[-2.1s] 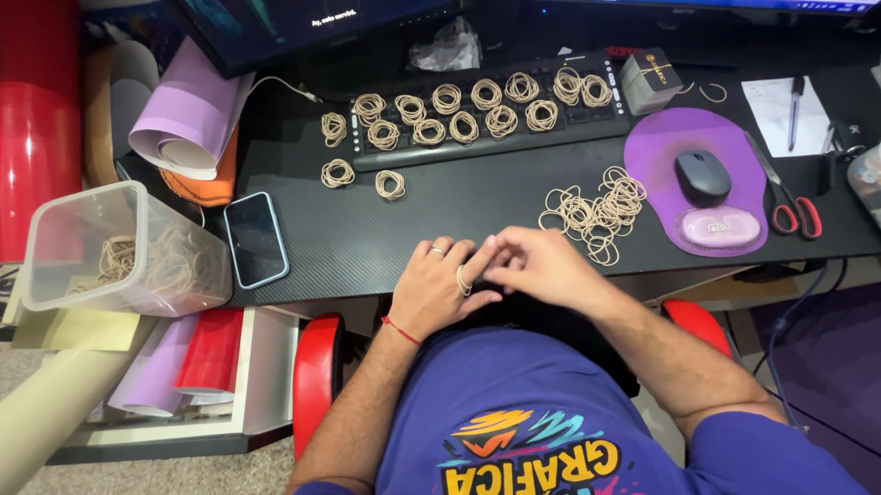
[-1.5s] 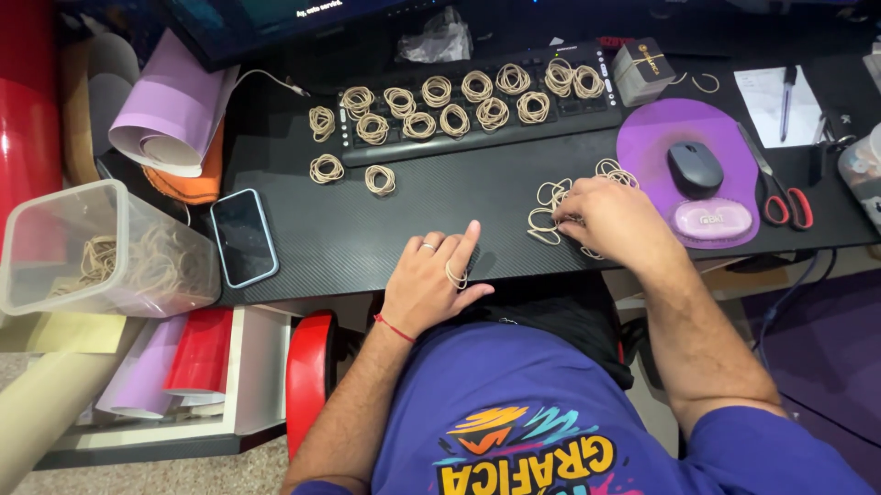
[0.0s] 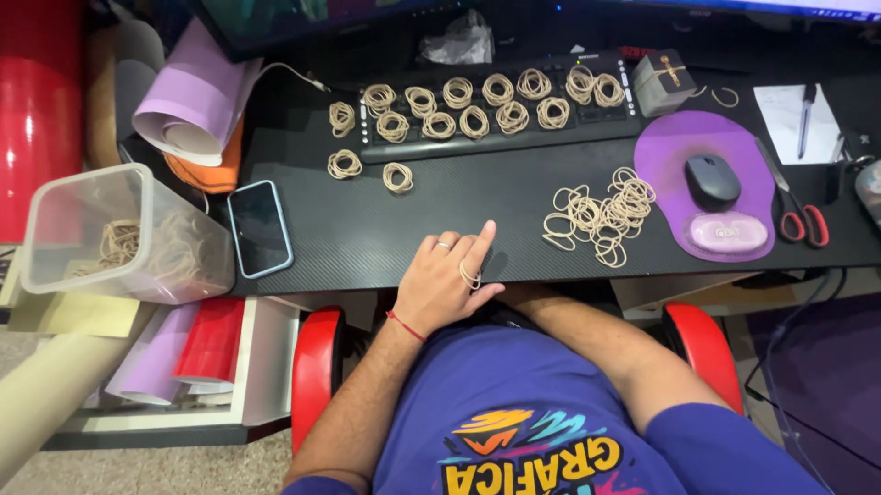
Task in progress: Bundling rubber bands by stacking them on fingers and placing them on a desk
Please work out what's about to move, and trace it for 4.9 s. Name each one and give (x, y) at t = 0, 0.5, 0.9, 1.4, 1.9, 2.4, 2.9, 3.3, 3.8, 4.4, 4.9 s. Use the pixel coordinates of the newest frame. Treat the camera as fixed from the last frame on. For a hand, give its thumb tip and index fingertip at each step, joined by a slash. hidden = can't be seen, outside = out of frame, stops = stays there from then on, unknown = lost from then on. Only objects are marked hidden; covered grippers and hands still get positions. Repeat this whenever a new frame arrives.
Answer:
bunch of tan rubber bands: (469, 275) (462, 270) (447, 258) (443, 256) (445, 257) (441, 253) (451, 263) (473, 273) (475, 271) stops
tan rubber band: hidden (511, 322) (500, 248) (496, 251) (494, 251) (494, 250) (497, 237) (481, 264) hidden hidden hidden
left hand: (500, 286)/(492, 225) (503, 292)/(499, 237) (496, 257)/(500, 242) (492, 258)/(485, 257) (491, 255)/(491, 254) (489, 252)/(488, 241) (497, 261)/(498, 243) (519, 306)/(511, 227) (520, 307)/(502, 220) (522, 300)/(501, 216) (523, 298)/(504, 218)
right hand: (509, 323)/(510, 325) (516, 335)/(516, 333) (506, 257)/(508, 258) (503, 263)/(498, 253) (503, 256)/(499, 227) (504, 268)/(506, 257) (504, 254)/(508, 246) (498, 266)/(492, 267) (497, 278)/(495, 279) (571, 243)/(570, 240) (563, 221)/(561, 218)

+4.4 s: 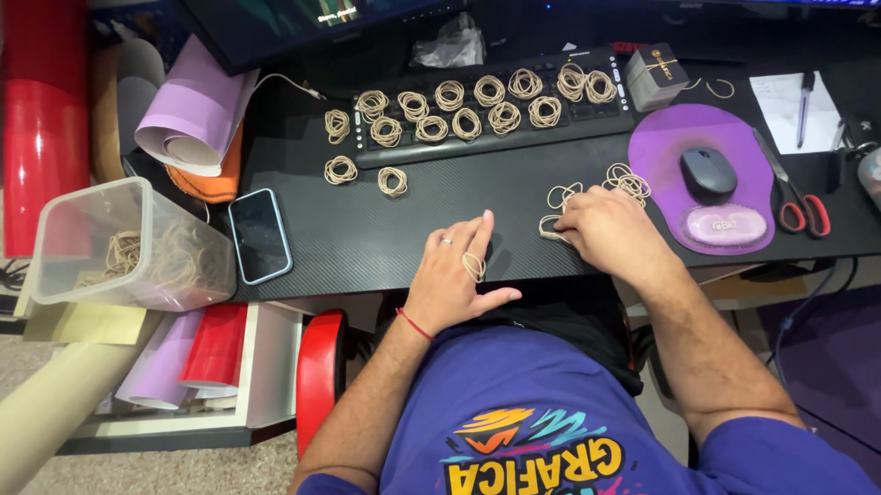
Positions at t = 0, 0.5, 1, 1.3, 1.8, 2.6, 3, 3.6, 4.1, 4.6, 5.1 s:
bunch of tan rubber bands: (474, 267) (475, 266) (477, 268) (477, 269) (477, 267) (479, 270) (478, 274) (476, 279) (480, 280) (480, 284) (477, 275)
tan rubber band: (551, 228) (545, 222) (496, 244) hidden hidden hidden hidden hidden hidden hidden hidden
tan rubber band: hidden hidden hidden hidden (553, 241) (520, 231) (517, 246) (498, 264) hidden hidden hidden
left hand: (517, 296)/(492, 213) (518, 294)/(495, 215) (517, 296)/(510, 226) (513, 295)/(510, 225) (516, 293)/(506, 222) (517, 297)/(513, 229) (518, 301)/(519, 238) (516, 310)/(517, 248) (516, 302)/(516, 257) (515, 295)/(523, 254) (514, 294)/(515, 234)
right hand: (566, 237)/(565, 235) (556, 216)/(554, 213) (513, 258)/(507, 255) (498, 274)/(489, 273) (550, 253)/(549, 238) (528, 229)/(517, 218) (518, 246)/(514, 225) (504, 264)/(496, 243) (497, 272)/(490, 253) (482, 294)/(475, 269) (550, 232)/(549, 216)

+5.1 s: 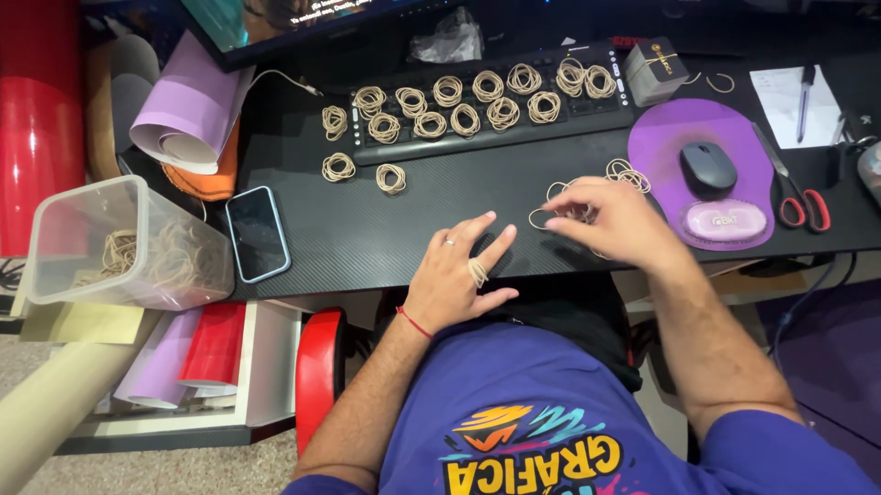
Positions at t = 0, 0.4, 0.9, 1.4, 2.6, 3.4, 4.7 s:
tan rubber band: (541, 219) (540, 219) (511, 236) (508, 242) (495, 265) hidden hidden
left hand: (514, 291)/(514, 231) (514, 290)/(512, 226) (514, 290)/(513, 234) (515, 291)/(514, 234) (519, 304)/(518, 259) (517, 302)/(515, 263) (518, 300)/(525, 246)
right hand: (549, 229)/(548, 213) (551, 233)/(554, 228) (513, 254)/(515, 253) (508, 258)/(514, 248) (503, 278)/(497, 260) (495, 285)/(490, 267) (560, 223)/(558, 206)

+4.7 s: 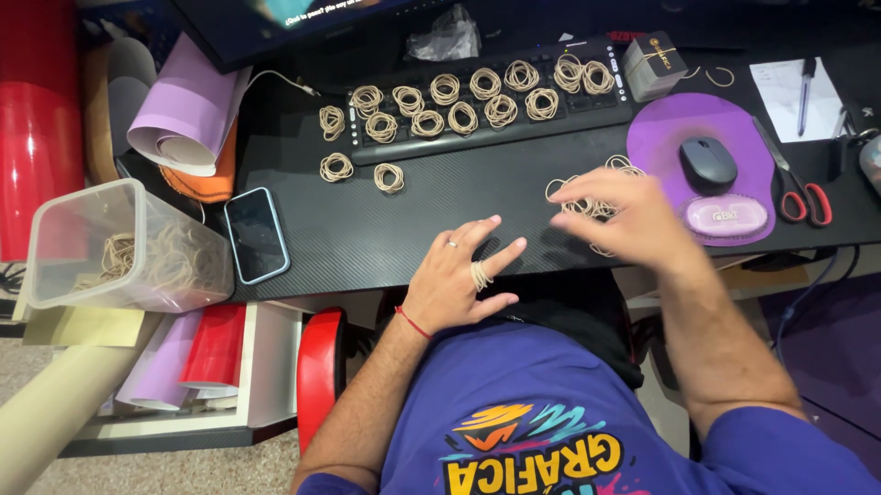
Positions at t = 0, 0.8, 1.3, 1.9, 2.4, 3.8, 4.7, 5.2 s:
tan rubber band: (555, 190) (553, 193) (553, 195) (513, 215) (496, 234) (478, 257) hidden hidden
left hand: (518, 297)/(523, 243) (515, 291)/(517, 232) (514, 288)/(516, 231) (514, 285)/(512, 227) (512, 287)/(506, 230) (513, 289)/(508, 232) (516, 294)/(500, 261) (519, 292)/(522, 235)
right hand: (558, 220)/(555, 203) (560, 206)/(562, 203) (549, 212)/(553, 205) (527, 219)/(525, 222) (510, 235)/(508, 244) (495, 257)/(495, 255) (493, 275)/(488, 269) (572, 186)/(582, 174)

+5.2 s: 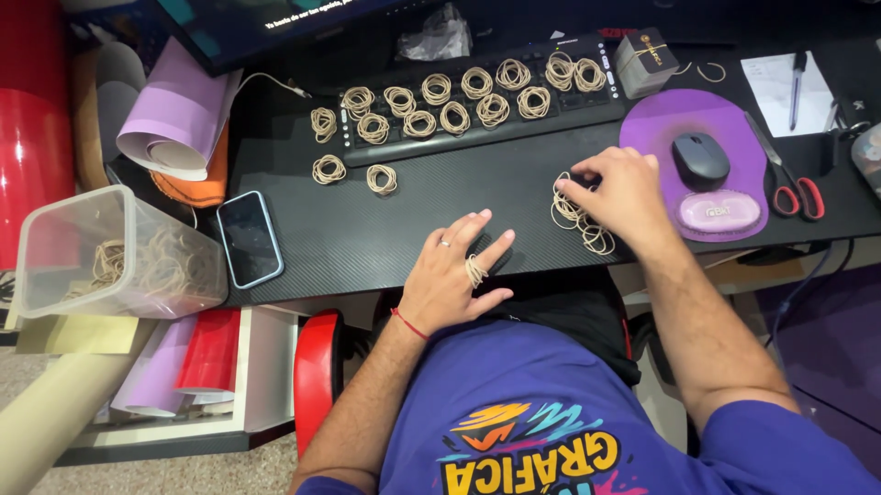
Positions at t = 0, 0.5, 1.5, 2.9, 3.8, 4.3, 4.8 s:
bunch of tan rubber bands: (475, 271) (472, 269) (470, 271) (470, 271) (456, 260) (460, 264) (467, 263)
tan rubber band: (563, 183) (541, 208) (479, 260) hidden hidden hidden hidden
left hand: (512, 291)/(514, 233) (510, 288)/(509, 230) (510, 294)/(506, 234) (509, 291)/(510, 235) (499, 311)/(477, 207) (438, 295)/(475, 210) (450, 285)/(490, 213)
right hand: (564, 183)/(573, 172) (541, 202)/(536, 192) (495, 266)/(499, 266) (541, 220)/(540, 209) (484, 274)/(487, 265) (472, 277)/(476, 248) (479, 266)/(482, 265)

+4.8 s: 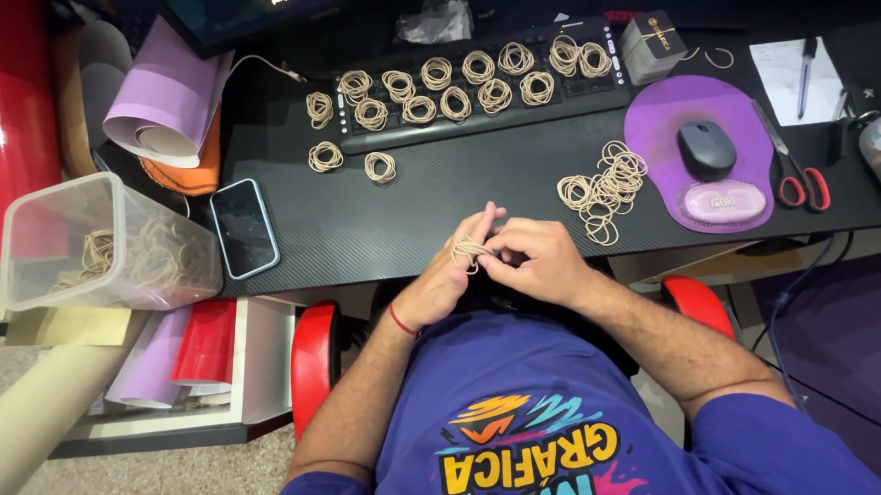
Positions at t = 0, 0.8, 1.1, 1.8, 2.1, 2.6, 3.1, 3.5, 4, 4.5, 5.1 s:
bunch of tan rubber bands: (468, 253) (466, 251) (466, 251) (464, 251) (461, 251) (459, 251) (459, 250) (458, 251) (456, 251) (455, 251) (441, 250)
left hand: (451, 275)/(491, 201) (479, 271)/(495, 219) (483, 268)/(496, 217) (475, 260)/(494, 226) (476, 261)/(496, 229) (474, 257)/(495, 230) (475, 259)/(495, 232) (474, 257)/(495, 232) (474, 256)/(495, 232) (476, 256)/(496, 233) (472, 246)/(493, 234)

